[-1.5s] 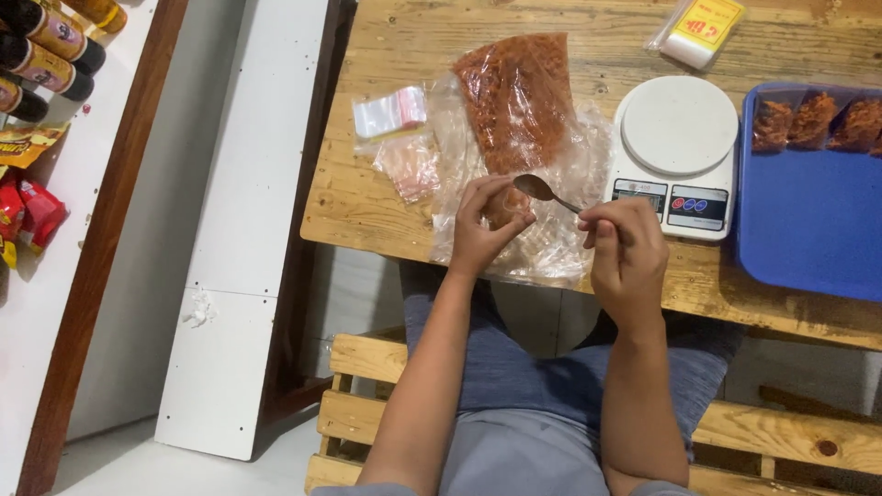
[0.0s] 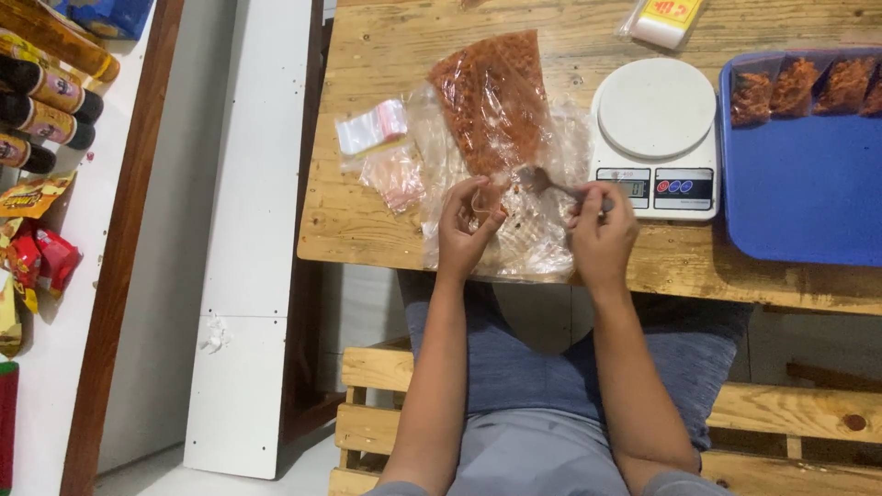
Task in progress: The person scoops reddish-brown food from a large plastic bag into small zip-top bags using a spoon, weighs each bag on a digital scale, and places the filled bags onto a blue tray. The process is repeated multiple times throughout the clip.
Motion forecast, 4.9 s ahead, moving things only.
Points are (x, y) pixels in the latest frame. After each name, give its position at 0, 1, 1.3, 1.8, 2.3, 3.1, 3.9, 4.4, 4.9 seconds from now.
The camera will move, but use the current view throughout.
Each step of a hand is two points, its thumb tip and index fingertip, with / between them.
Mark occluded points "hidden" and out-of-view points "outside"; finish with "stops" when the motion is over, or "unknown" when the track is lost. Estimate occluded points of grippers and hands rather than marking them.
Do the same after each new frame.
metal spoon: (561, 189) (589, 196) (553, 203) (586, 196) (547, 208) (567, 212) (590, 196) (531, 197) (585, 195)
small zip-top bag of reddish-brown food: (482, 201) (492, 209) (495, 209) (489, 207) (487, 205) (497, 211) (480, 207) (478, 204) (489, 209)
right hand: (597, 190)/(579, 197) (656, 185)/(630, 198) (604, 198)/(581, 210) (647, 194)/(618, 202) (589, 193)/(567, 203) (619, 203)/(594, 217) (644, 191)/(619, 199) (560, 198)/(545, 205) (654, 186)/(630, 197)

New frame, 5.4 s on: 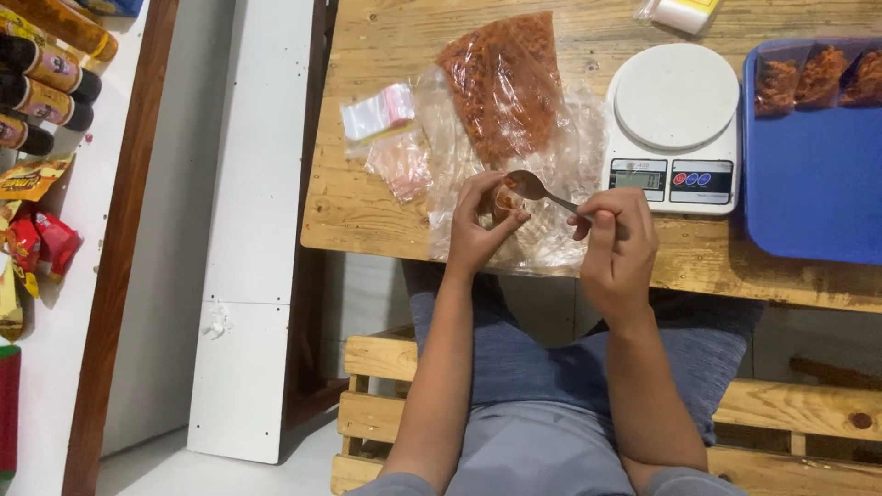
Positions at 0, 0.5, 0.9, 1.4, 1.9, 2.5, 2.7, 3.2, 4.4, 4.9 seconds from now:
metal spoon: (558, 200) (591, 179) (538, 160) (564, 184) (578, 190) (594, 200) (562, 204) (583, 203) (572, 200) (574, 220)
right hand: (610, 206)/(584, 216) (631, 178)/(609, 191) (558, 177)/(543, 177) (609, 174)/(583, 189) (632, 180)/(598, 192) (667, 194)/(624, 207) (625, 209)/(588, 216) (634, 184)/(609, 201) (638, 202)/(600, 209) (628, 187)/(604, 209)

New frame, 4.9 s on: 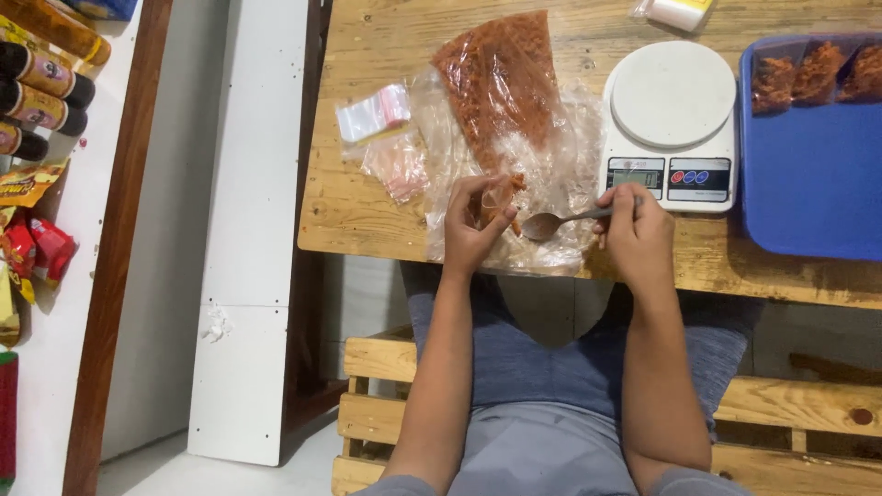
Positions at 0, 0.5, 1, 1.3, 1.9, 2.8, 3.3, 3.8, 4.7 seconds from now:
metal spoon: (572, 218) (557, 211) (595, 200) (580, 201) (547, 215) (576, 196) (596, 188) (561, 191) (595, 183)
right hand: (625, 184)/(601, 207) (613, 182)/(586, 199) (676, 185)/(634, 198) (645, 196)/(606, 206) (591, 186)/(568, 206) (667, 191)/(619, 202) (656, 182)/(621, 191) (622, 181)/(593, 190) (663, 192)/(626, 194)

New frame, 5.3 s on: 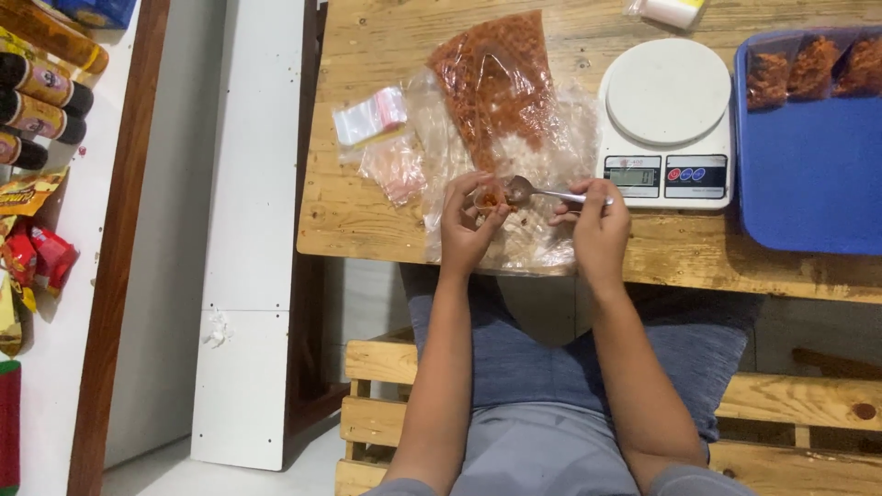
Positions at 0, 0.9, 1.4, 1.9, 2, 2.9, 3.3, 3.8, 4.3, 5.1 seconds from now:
metal spoon: (554, 194) (550, 204) (590, 197) (556, 205) (563, 200) (602, 192) (548, 194) (557, 174) (535, 192) (566, 207)
small zip-top bag of reddish-brown food: (488, 200) (495, 203) (490, 204) (485, 205) (482, 204) (484, 205) (473, 201) (468, 201) (471, 202) (500, 209)
left hand: (509, 204)/(489, 178) (519, 212)/(495, 181) (511, 205)/(489, 178) (509, 207)/(488, 180) (504, 206)/(486, 180) (512, 208)/(491, 180) (495, 201)/(480, 178) (490, 199)/(475, 177) (493, 201)/(478, 179) (523, 217)/(502, 181)
right hand: (606, 184)/(578, 193) (603, 211)/(576, 218) (642, 185)/(612, 201) (604, 182)/(578, 201) (624, 182)/(593, 197) (674, 190)/(633, 196) (583, 187)/(567, 200) (594, 181)/(571, 186) (587, 182)/(556, 196) (630, 199)/(592, 217)

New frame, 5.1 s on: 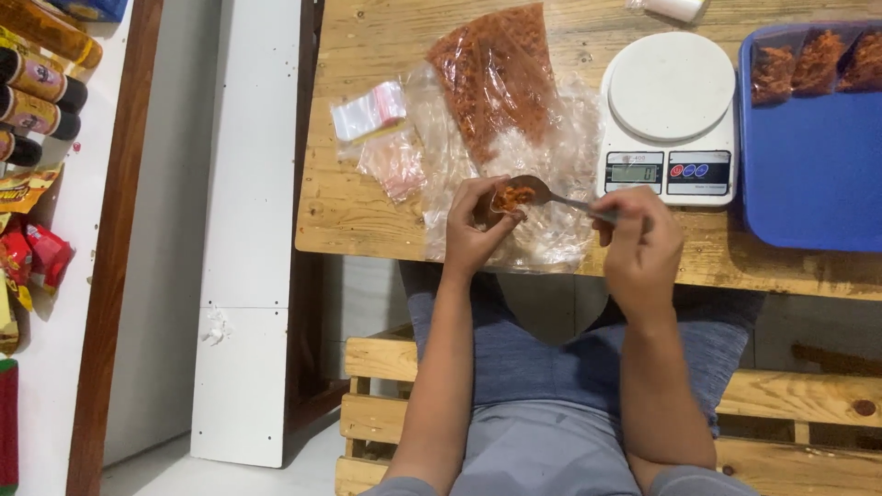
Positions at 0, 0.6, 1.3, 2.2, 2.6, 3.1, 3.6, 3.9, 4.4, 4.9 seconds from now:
metal spoon: (568, 203) (584, 190) (570, 193) (579, 215) (560, 207) (554, 203) (561, 206) (561, 204) (555, 198) (553, 201)
small zip-top bag of reddish-brown food: (500, 204) (480, 196) (475, 199) (480, 201) (479, 201) (481, 202) (474, 211) (458, 218) (473, 293) (483, 276)
left hand: (523, 212)/(503, 176) (506, 201)/(488, 172) (498, 199)/(482, 170) (508, 201)/(489, 174) (500, 198)/(486, 173) (503, 200)/(490, 175) (503, 200)/(491, 179) (478, 200)/(467, 190) (466, 288)/(467, 274) (466, 279)/(472, 260)
right hand: (634, 194)/(594, 213) (647, 190)/(607, 204) (645, 177)/(603, 193) (637, 182)/(611, 212) (620, 178)/(587, 205) (602, 181)/(574, 204) (607, 181)/(583, 205) (609, 181)/(584, 205) (605, 181)/(579, 204) (603, 186)/(577, 208)

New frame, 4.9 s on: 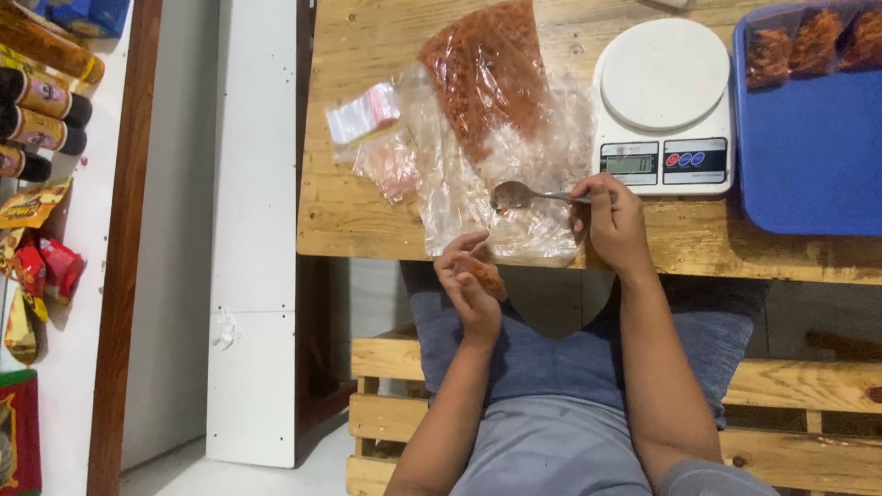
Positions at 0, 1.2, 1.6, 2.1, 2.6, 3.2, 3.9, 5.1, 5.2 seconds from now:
metal spoon: (547, 196) (545, 195) (534, 182) (533, 206) (546, 213) (559, 233) (597, 196) (537, 186) (537, 186)
small zip-top bag of reddish-brown food: (478, 273) (461, 282) (468, 283) (471, 273) (467, 284) (482, 254) (460, 222) (676, 84) (660, 82)
left hand: (461, 277)/(468, 258) (458, 288)/(459, 264) (463, 289)/(464, 267) (451, 280)/(455, 255) (457, 293)/(459, 266) (517, 257)/(478, 242) (481, 224)/(463, 202) (642, 265)/(631, 236) (630, 239)/(622, 213)
right hand: (596, 179)/(572, 202) (621, 167)/(585, 193) (566, 178)/(561, 194) (566, 194)/(559, 206) (591, 184)/(576, 205) (628, 217)/(605, 241) (649, 185)/(631, 210) (680, 83)/(702, 84) (658, 106)/(688, 86)

